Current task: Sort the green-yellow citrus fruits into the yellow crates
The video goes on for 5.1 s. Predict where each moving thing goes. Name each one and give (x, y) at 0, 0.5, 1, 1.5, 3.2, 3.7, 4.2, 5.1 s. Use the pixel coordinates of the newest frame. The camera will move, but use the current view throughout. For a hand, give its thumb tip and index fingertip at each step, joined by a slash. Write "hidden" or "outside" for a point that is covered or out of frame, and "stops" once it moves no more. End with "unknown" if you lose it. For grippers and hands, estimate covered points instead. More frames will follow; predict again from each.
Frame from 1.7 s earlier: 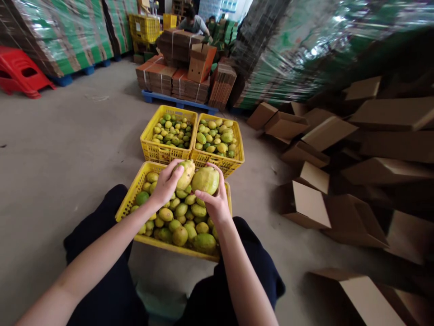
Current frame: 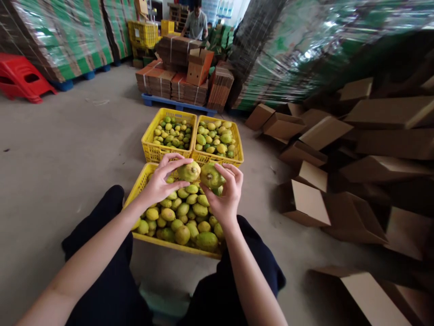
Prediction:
pale green-yellow citrus fruit: (189, 171) (186, 163) (182, 167) (185, 168) (176, 154) hidden hidden hidden
large green citrus fruit: (211, 176) (206, 172) (201, 176) (206, 175) (249, 202) (203, 210) (214, 174) hidden
left hand: (190, 183)/(191, 161) (181, 163)/(182, 158) (185, 170)/(186, 164) (187, 176)/(189, 163) (172, 147)/(179, 155) (177, 228)/(165, 228) (170, 233)/(171, 237) (168, 229)/(166, 235)
right hand: (204, 182)/(214, 166) (209, 177)/(213, 170) (205, 172)/(201, 170) (210, 173)/(207, 170) (258, 190)/(239, 192) (212, 197)/(200, 205) (216, 164)/(210, 166) (219, 197)/(217, 196)

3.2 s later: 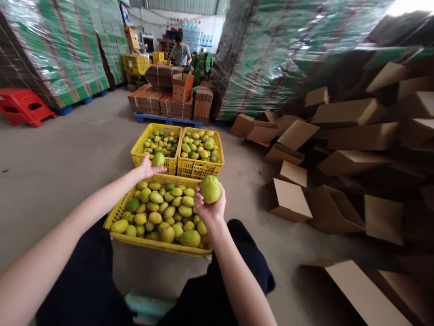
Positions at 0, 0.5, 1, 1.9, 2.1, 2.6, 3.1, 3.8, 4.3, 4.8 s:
large green citrus fruit: (210, 189) (179, 203) (193, 175) hidden hidden hidden hidden hidden hidden hidden
yellow citrus fruit with a brown blemish: hidden hidden hidden hidden hidden hidden (184, 199) (226, 197) (224, 200) (217, 199)
left hand: (153, 154)/(162, 160) (162, 227)/(151, 228) (158, 236)/(159, 240) (155, 232)/(154, 238) (156, 232)/(152, 231) (158, 223)/(163, 220) (169, 180)/(171, 177) (157, 229)/(159, 223) (156, 232)/(158, 226) (169, 243)/(174, 227)
right hand: (217, 179)/(202, 182) (185, 191)/(177, 199) (194, 166)/(190, 168) (194, 192)/(192, 192) (194, 193)/(193, 194) (188, 225)/(189, 219) (187, 183)/(172, 190) (229, 185)/(218, 188) (225, 190)/(214, 188) (220, 185)/(212, 188)

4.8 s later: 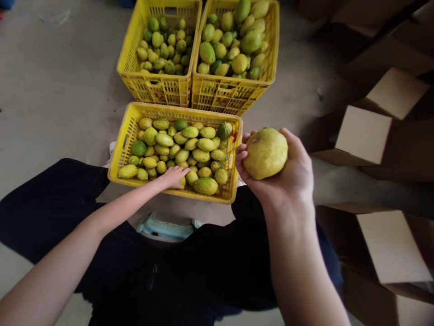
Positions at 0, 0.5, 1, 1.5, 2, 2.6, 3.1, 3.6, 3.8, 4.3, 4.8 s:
yellow citrus fruit with a brown blemish: (265, 153) (263, 155) (262, 153) (209, 145) (183, 112) (173, 108) (174, 107) (173, 110) (178, 114) (171, 108) (158, 106)
ridged green citrus fruit: hidden hidden hidden (167, 136) (152, 105) (133, 102) (145, 103) (139, 111) (131, 114) (124, 114) (125, 113)
orange-tinged green citrus fruit: (180, 181) (171, 180) (161, 179) (150, 178) stops
left hand: (184, 187)/(189, 172) (173, 173)/(178, 167) (181, 185)/(185, 177) (160, 148)/(170, 128) (161, 123)/(157, 92) (154, 114)/(143, 84) (145, 89)/(151, 93) (127, 81)/(149, 90) (124, 80)/(140, 96) (116, 81)/(136, 98) (117, 81)/(135, 94)
right hand: (280, 125)/(257, 132) (281, 125)/(259, 131) (276, 124)/(256, 130) (213, 138)/(211, 131) (165, 129)/(188, 96) (158, 124)/(172, 92) (165, 102)/(188, 95) (180, 75)/(170, 95) (184, 68)/(168, 96) (183, 69)/(166, 85) (148, 124)/(156, 86)

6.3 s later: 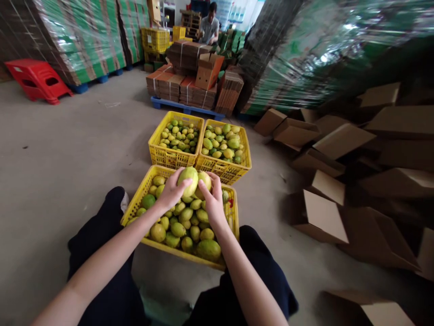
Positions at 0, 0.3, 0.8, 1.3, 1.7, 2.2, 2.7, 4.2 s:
yellow citrus fruit with a brown blemish: (203, 184) (199, 185) (214, 183) (203, 192) (199, 192) (186, 173) (189, 180) (176, 196)
ridged green citrus fruit: (188, 181) (182, 174) (187, 172) (196, 177) (195, 178) (211, 183) (209, 185) (202, 201)
left hand: (192, 177)/(192, 175) (190, 174)/(184, 169) (194, 179)/(185, 165) (197, 185)/(192, 179) (208, 205)/(197, 182) (187, 179)/(190, 161) (191, 178)/(193, 175) (184, 173)/(192, 194)
right hand: (199, 180)/(205, 173) (200, 179)/(203, 171) (224, 175)/(216, 173) (210, 179)/(202, 180) (204, 177)/(201, 171) (199, 188)/(210, 173) (215, 172)/(206, 175) (207, 183)/(196, 192)

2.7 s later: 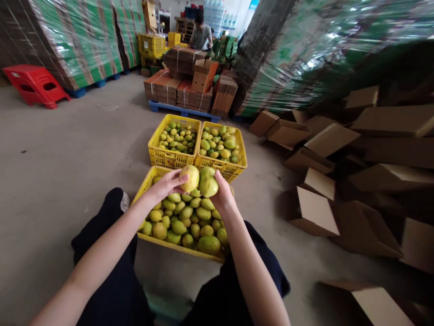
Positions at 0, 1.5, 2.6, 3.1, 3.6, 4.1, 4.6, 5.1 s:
yellow citrus fruit with a brown blemish: (189, 177) (179, 192) (176, 191) (172, 193) (172, 188) (169, 188) (172, 190) (178, 187)
ridged green citrus fruit: (208, 182) (202, 196) (196, 191) (191, 193) (190, 194) (197, 193) (197, 192) (203, 192)
left hand: (192, 176)/(193, 173) (186, 170)/(193, 189) (176, 168)/(184, 181) (174, 174)/(183, 186) (172, 173)/(177, 176) (167, 178)/(177, 179) (173, 175)/(185, 171) (176, 174)/(184, 167)
right hand: (213, 169)/(205, 172) (206, 179)/(196, 188) (209, 184)/(194, 182) (200, 186)/(188, 185) (192, 182)/(187, 184) (199, 185)/(188, 185) (201, 178)/(190, 180) (210, 182)/(202, 177)

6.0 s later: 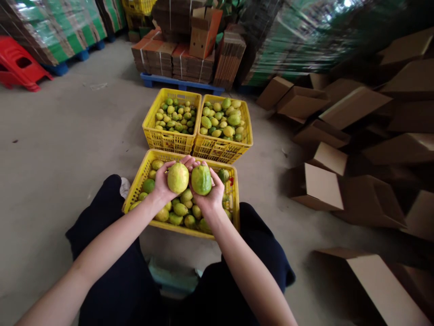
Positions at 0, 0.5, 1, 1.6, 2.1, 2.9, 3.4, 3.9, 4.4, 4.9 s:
yellow citrus fruit with a brown blemish: (178, 177) (169, 175) (154, 169) (169, 179) (214, 136) hidden hidden hidden hidden hidden
ridged green citrus fruit: (201, 179) (198, 180) (172, 127) hidden hidden hidden hidden hidden hidden hidden
oval yellow citrus fruit: hidden hidden hidden hidden hidden hidden hidden (203, 179) (216, 164) (211, 169)
orange-tinged green citrus fruit: (162, 215) (162, 215) (162, 215) (162, 215) (162, 215) (162, 215) (162, 215) (161, 214) (180, 168) (180, 166)
left hand: (177, 163)/(187, 153) (163, 166)/(169, 157) (149, 158)/(155, 152) (165, 171)/(169, 169) (212, 124)/(214, 129) (171, 199)/(168, 195) (179, 182)/(178, 183) (177, 189)/(173, 194) (181, 174)/(180, 164) (192, 179)/(184, 157)
right hand: (205, 168)/(205, 159) (203, 175)/(201, 169) (176, 127)/(177, 126) (203, 173)/(204, 171) (217, 173)/(214, 173) (204, 203)/(203, 195) (187, 196)/(192, 178) (192, 180)/(200, 173) (209, 167)/(216, 154) (204, 176)/(217, 161)

